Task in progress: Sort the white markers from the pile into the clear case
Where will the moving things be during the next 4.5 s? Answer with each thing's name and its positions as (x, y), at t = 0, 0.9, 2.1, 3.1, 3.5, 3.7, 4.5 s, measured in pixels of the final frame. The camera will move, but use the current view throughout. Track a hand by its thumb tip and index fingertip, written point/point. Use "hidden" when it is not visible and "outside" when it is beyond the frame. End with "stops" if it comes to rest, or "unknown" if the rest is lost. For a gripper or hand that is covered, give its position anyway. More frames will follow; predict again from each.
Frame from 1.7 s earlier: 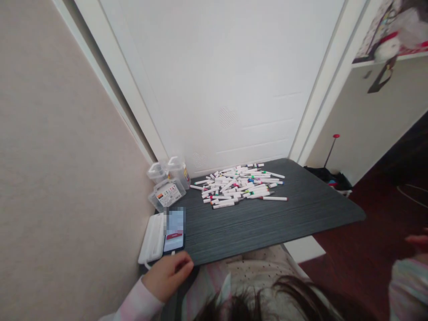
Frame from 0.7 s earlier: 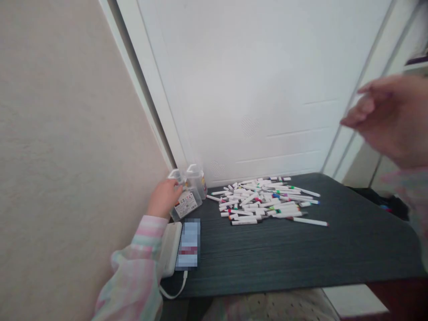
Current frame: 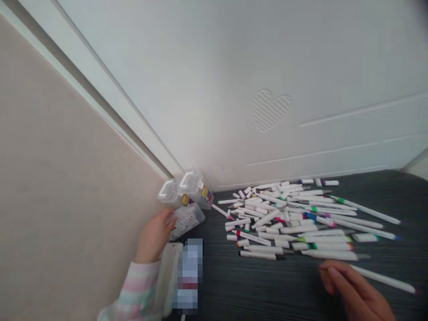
clear plastic marker case: (186, 220) (267, 276) (276, 286) (273, 285) (275, 285) (277, 286) (277, 282)
left hand: (173, 217)/(173, 215) (255, 315)/(237, 274) (252, 320)/(249, 296) outside/(251, 297) outside/(253, 299) outside/(254, 300) (257, 320)/(251, 287)
right hand: (327, 271)/(328, 283) outside/(294, 297) outside/(303, 303) outside/(307, 312) outside/(310, 313) outside/(314, 315) outside/(312, 310)

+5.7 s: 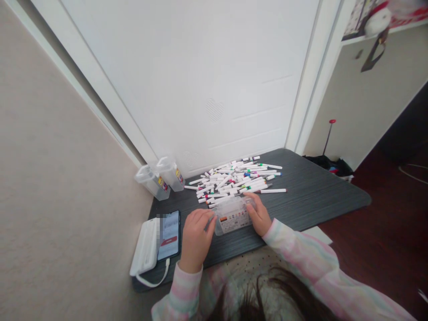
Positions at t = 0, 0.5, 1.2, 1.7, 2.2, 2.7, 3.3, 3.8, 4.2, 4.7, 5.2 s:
clear plastic marker case: (233, 215) (238, 218) (240, 219) (240, 219) (240, 219) (241, 220) (243, 222) (243, 223) (243, 225) (219, 218) (216, 221)
left hand: (215, 219)/(217, 216) (220, 222)/(221, 218) (224, 224)/(228, 218) (222, 220)/(227, 220) (224, 221)/(227, 221) (224, 222)/(227, 222) (229, 223)/(228, 221) (232, 225)/(231, 220) (236, 231)/(235, 225) (199, 215)/(204, 210) (192, 215)/(200, 212)
right hand: (247, 204)/(243, 195) (251, 197)/(243, 198) (253, 196)/(247, 201) (254, 196)/(246, 201) (254, 196)/(247, 201) (254, 196)/(247, 202) (257, 196)/(252, 205) (257, 197)/(255, 206) (257, 197)/(254, 206) (241, 205)/(237, 200) (242, 210)/(241, 216)

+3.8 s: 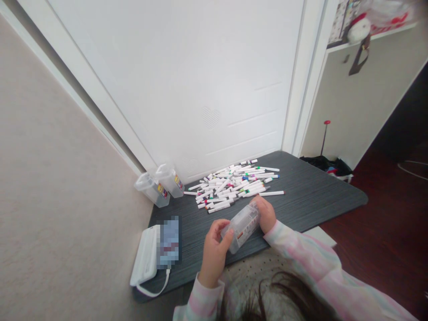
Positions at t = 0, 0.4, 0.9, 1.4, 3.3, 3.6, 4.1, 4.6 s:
clear plastic marker case: (242, 227) (242, 229) (219, 223) (215, 226) (231, 252) stops
left hand: (231, 230)/(231, 225) (235, 235)/(234, 229) (199, 220)/(203, 216) (191, 221)/(199, 218) (191, 229)/(202, 236) stops
right hand: (255, 200)/(254, 209) (256, 200)/(253, 209) (240, 209)/(236, 204) (241, 214)/(241, 220) unknown

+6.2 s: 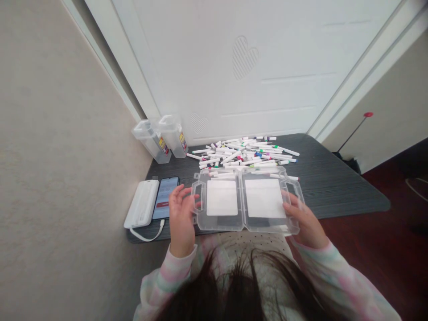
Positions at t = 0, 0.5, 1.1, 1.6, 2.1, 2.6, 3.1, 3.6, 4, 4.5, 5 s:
white marker with brown tip: (284, 177) (284, 177) (284, 177) (284, 177) (284, 177) (284, 177) (284, 177) (279, 174) (278, 176) (281, 176) (273, 172)
left hand: (193, 196)/(185, 188) (221, 207)/(219, 193) (239, 220)/(237, 207) (225, 189)/(227, 185) (222, 181)/(224, 183) stops
right hand: (282, 203)/(272, 190) (277, 200)/(273, 193) (276, 198)/(276, 189) (277, 192)/(274, 189) (278, 192)/(273, 189) (278, 192)/(273, 189) (278, 191)/(273, 190) (285, 181)/(282, 174) (287, 181)/(281, 177) (290, 178)/(285, 177) (281, 175)/(277, 173)

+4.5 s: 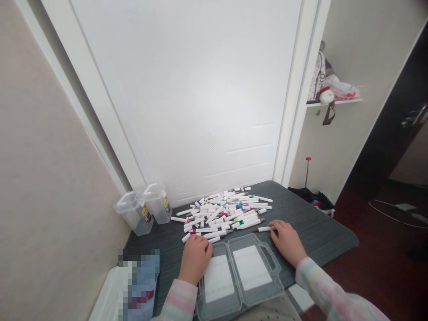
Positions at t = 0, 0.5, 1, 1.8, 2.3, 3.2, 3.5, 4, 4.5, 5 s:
white marker with brown tip: (264, 229) (257, 226) (244, 223) (238, 214) stops
left hand: (210, 243)/(211, 250) (212, 244)/(212, 250) (212, 244)/(214, 247) (209, 237)/(212, 240) (211, 238)/(213, 240) (211, 237)/(214, 238) (211, 235)/(211, 237) (203, 235)/(204, 236) (202, 237)/(203, 239) (201, 240)/(203, 238)
right hand: (273, 229)/(269, 228) (264, 227)/(261, 225) (250, 225)/(249, 224) (243, 215)/(241, 214) (244, 216)/(242, 215) (246, 211)/(244, 212) stops

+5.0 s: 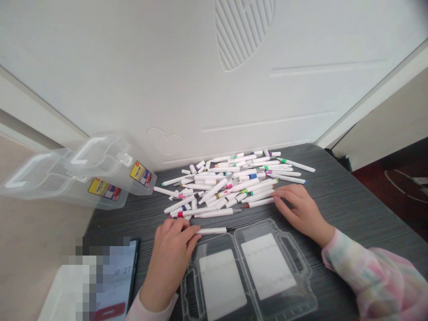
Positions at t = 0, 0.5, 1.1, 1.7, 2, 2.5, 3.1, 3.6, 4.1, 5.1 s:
white marker with black tip: (213, 231) (213, 231) (211, 225) (211, 224) (211, 220) (208, 216) (202, 209) (276, 215) (290, 185) (291, 193)
left hand: (197, 234)/(200, 230) (194, 234)/(198, 230) (195, 232)/(198, 229) (198, 232)/(199, 229) (198, 230)/(199, 225) (197, 229)/(198, 222) (183, 219)/(186, 219) (260, 230)/(255, 225) (225, 204)/(221, 204) (221, 202)/(218, 202)
right hand: (276, 199)/(272, 198) (276, 199)/(273, 198) (272, 212)/(268, 212) (267, 221)/(267, 222) (267, 220)/(269, 221) (272, 212)/(274, 214) (276, 209)/(273, 211) (276, 224)/(257, 221) (300, 177)/(292, 188) (284, 185)/(290, 199)

